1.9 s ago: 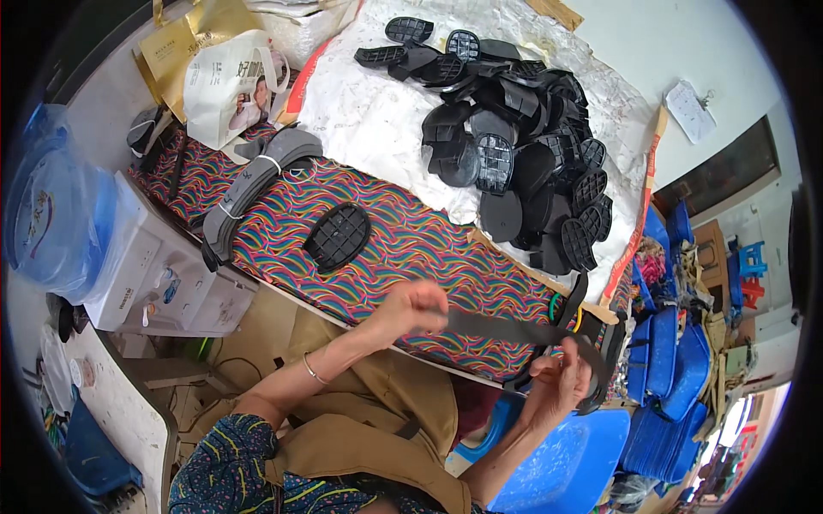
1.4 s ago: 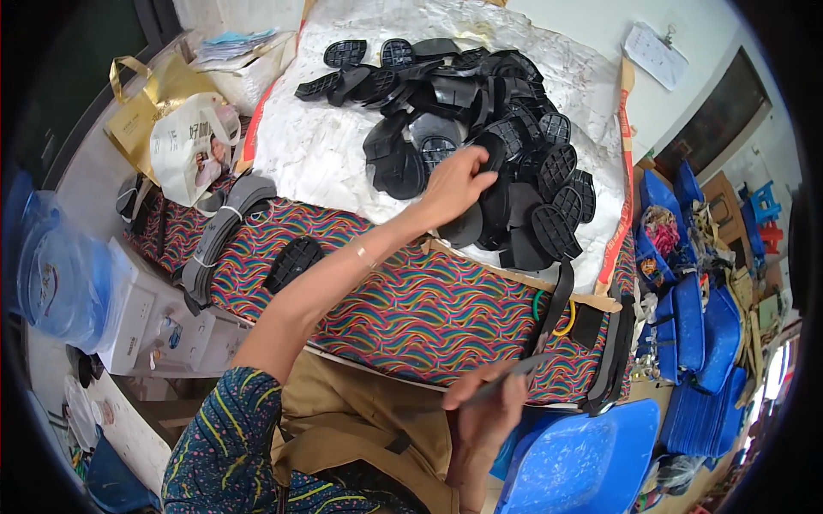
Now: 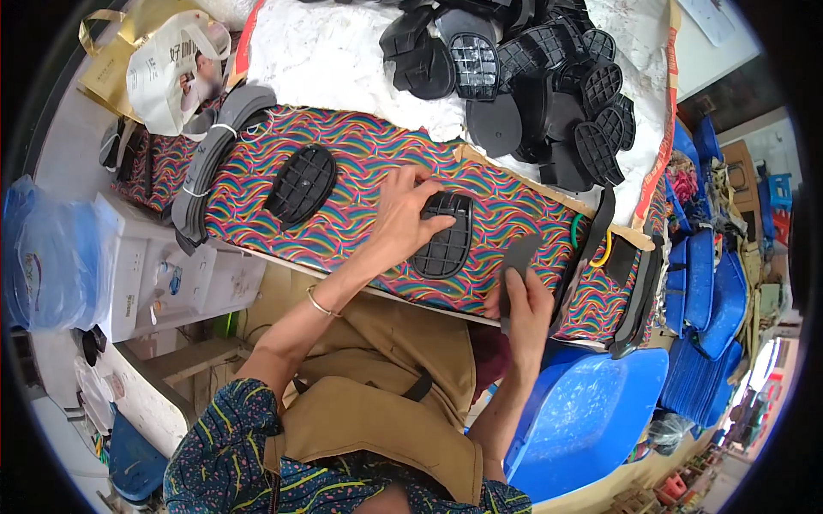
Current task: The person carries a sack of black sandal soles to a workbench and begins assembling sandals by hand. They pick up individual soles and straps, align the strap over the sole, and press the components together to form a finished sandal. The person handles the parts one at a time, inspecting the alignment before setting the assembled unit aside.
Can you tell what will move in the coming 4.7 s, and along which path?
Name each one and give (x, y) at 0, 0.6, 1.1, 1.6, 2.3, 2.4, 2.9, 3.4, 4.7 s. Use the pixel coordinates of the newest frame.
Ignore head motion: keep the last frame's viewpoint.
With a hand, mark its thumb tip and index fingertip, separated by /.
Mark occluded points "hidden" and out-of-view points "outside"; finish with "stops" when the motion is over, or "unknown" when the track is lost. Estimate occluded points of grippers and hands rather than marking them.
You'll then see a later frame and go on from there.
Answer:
black rubber strap: (514, 276) (490, 250) (489, 249) (488, 250) (481, 275) (481, 278) (470, 274) (468, 258) (463, 296)
black gridded sandal sole: (442, 235) (438, 260) (450, 261) (451, 261) (440, 255) (439, 258) (430, 248) (419, 247) (453, 273)
left hand: (442, 210)/(440, 182) (450, 238)/(457, 231) (461, 236)/(469, 233) (461, 236)/(467, 235) (451, 222)/(457, 219) (450, 221)/(456, 218) (434, 204)/(440, 198) (375, 297)/(419, 210) (431, 283)/(441, 255)
right hand: (513, 272)/(501, 280) (489, 251)/(481, 249) (488, 257)/(489, 234) (488, 261)/(489, 236) (481, 290)/(474, 276) (478, 293)/(471, 280) (464, 286)/(473, 259) (489, 273)/(489, 240) (490, 291)/(477, 283)

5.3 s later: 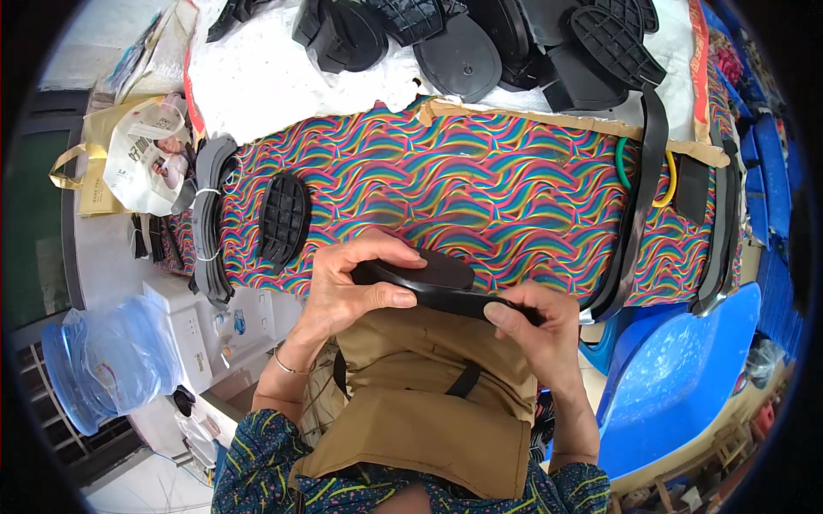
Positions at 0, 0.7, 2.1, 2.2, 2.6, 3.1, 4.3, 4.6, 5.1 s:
black rubber strap: (469, 303) (461, 277) (453, 353) (444, 351) (436, 316) (459, 281) (457, 266) (467, 271) (500, 239)
black gridded sandal sole: (424, 272) (423, 269) (367, 391) (368, 392) (382, 363) (413, 335) (435, 337) (450, 346) (483, 325)
left hand: (414, 305)/(414, 259) (424, 284)/(415, 206) (377, 368)/(373, 322) (373, 367)/(366, 315) (379, 333)/(359, 260) (408, 302)/(391, 229) (425, 326)/(391, 262) (451, 327)/(429, 265) (460, 321)/(459, 230)
right hand: (489, 313)/(493, 311) (483, 275)/(484, 282) (543, 381)/(549, 358) (527, 390)/(535, 368) (471, 379)/(479, 367) (470, 366)/(480, 351) (481, 343)/(479, 318) (503, 323)/(508, 293) (545, 292)/(537, 266)

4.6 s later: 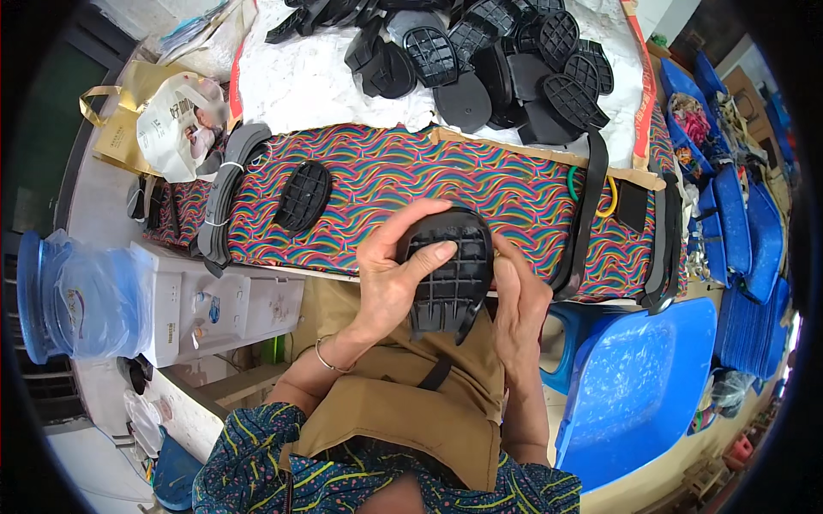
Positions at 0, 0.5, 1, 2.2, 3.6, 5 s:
black rubber strap: (465, 215) (487, 197) (504, 186) (488, 208) (442, 225) (443, 177)
black gridded sandal sole: (449, 275) (473, 263) (501, 249) (474, 267) (419, 283) (435, 241)
left hand: (454, 249)/(443, 203) (463, 239)/(462, 190) (436, 240)/(469, 225) (451, 224)/(457, 206) (434, 267)/(442, 195) (430, 218)/(419, 166)
right hand: (487, 263)/(491, 241) (517, 241)/(510, 228) (549, 234)/(538, 219) (517, 252)/(511, 232) (481, 253)/(471, 229) (472, 245)/(472, 211)

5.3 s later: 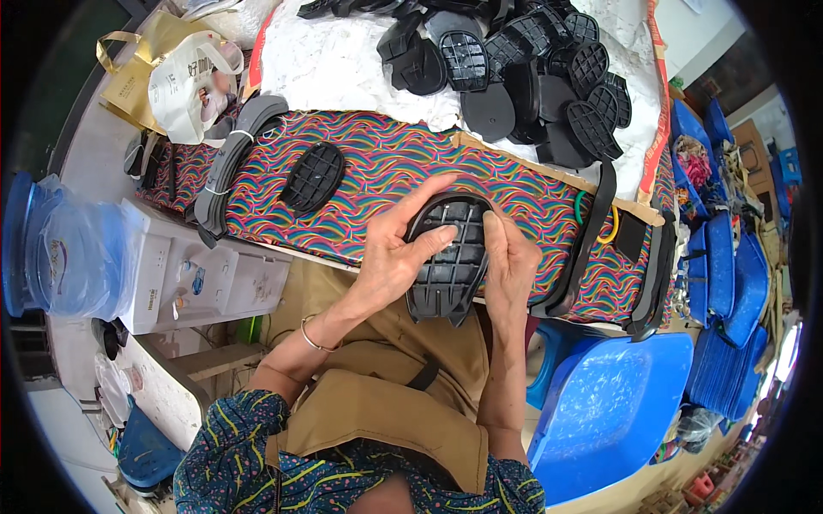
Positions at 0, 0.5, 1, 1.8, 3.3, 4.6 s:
black rubber strap: (460, 195) (519, 199) (516, 206) (454, 238) (499, 204) (464, 218)
black gridded sandal sole: (449, 260) (502, 254) (504, 255) (453, 247) (498, 234) (460, 227)
left hand: (458, 236)/(455, 181) (442, 211)/(475, 214) (461, 247)/(473, 227) (443, 245)/(449, 222) (461, 221)/(441, 194) (440, 244)/(474, 223)
right hand: (489, 221)/(486, 200) (555, 227)/(549, 215) (553, 235)/(547, 220) (471, 253)/(476, 232) (520, 223)/(519, 212) (484, 219)/(487, 229)

